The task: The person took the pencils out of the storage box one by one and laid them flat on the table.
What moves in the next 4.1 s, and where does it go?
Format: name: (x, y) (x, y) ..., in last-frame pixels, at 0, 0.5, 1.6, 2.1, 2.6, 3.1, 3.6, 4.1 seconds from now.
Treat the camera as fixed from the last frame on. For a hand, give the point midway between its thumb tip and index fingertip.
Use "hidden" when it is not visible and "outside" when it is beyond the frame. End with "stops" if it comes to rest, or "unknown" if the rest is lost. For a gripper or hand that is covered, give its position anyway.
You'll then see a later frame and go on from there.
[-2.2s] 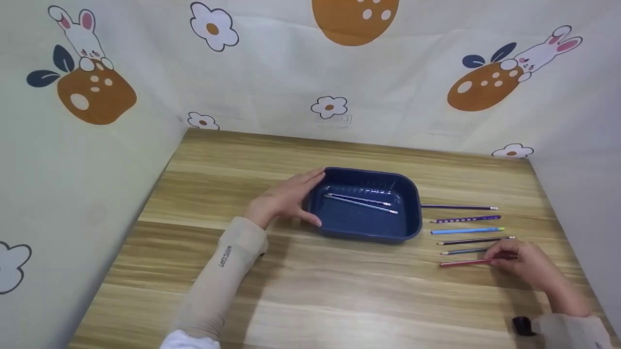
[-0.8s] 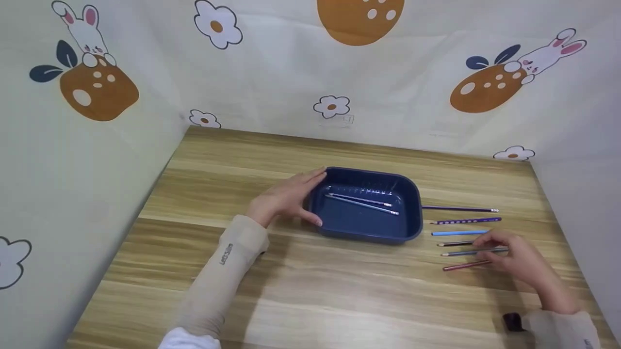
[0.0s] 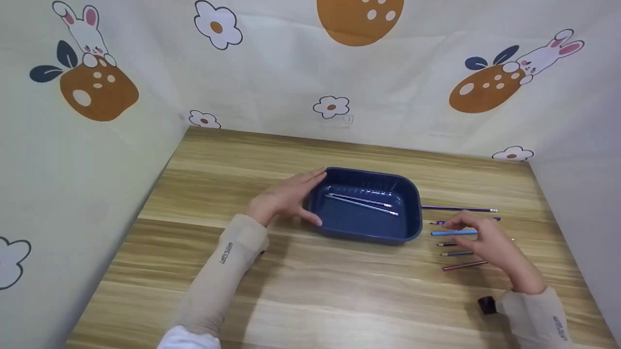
teal pencil: (363, 205) (363, 205) (363, 205) (362, 207) (358, 207) (362, 208) (380, 217) (420, 233)
right hand: (442, 236) (415, 224) (371, 211) (376, 215) (373, 215) (379, 214) (398, 222) (438, 241)

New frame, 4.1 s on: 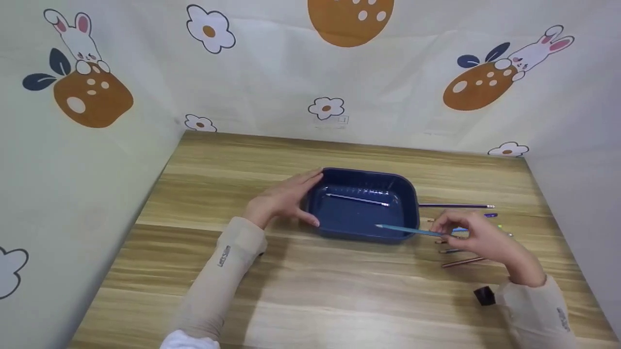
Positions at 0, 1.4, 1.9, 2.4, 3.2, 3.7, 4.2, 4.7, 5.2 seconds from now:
teal pencil: (417, 231) (475, 275) (482, 268) stops
right hand: (435, 239) (494, 282) (495, 273) (496, 269) (492, 260) (473, 241) (433, 220) (395, 209) (372, 204)

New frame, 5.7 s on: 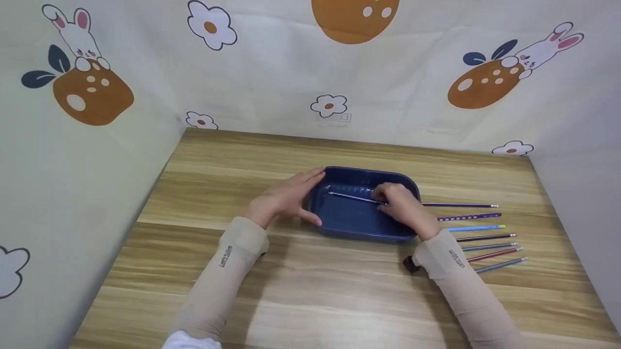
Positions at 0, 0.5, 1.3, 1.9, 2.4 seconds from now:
dark blue pencil: (360, 199) (359, 203) (375, 213) (426, 238) (472, 278)
right hand: (373, 204) (375, 207) (392, 216) (437, 242) (482, 279)

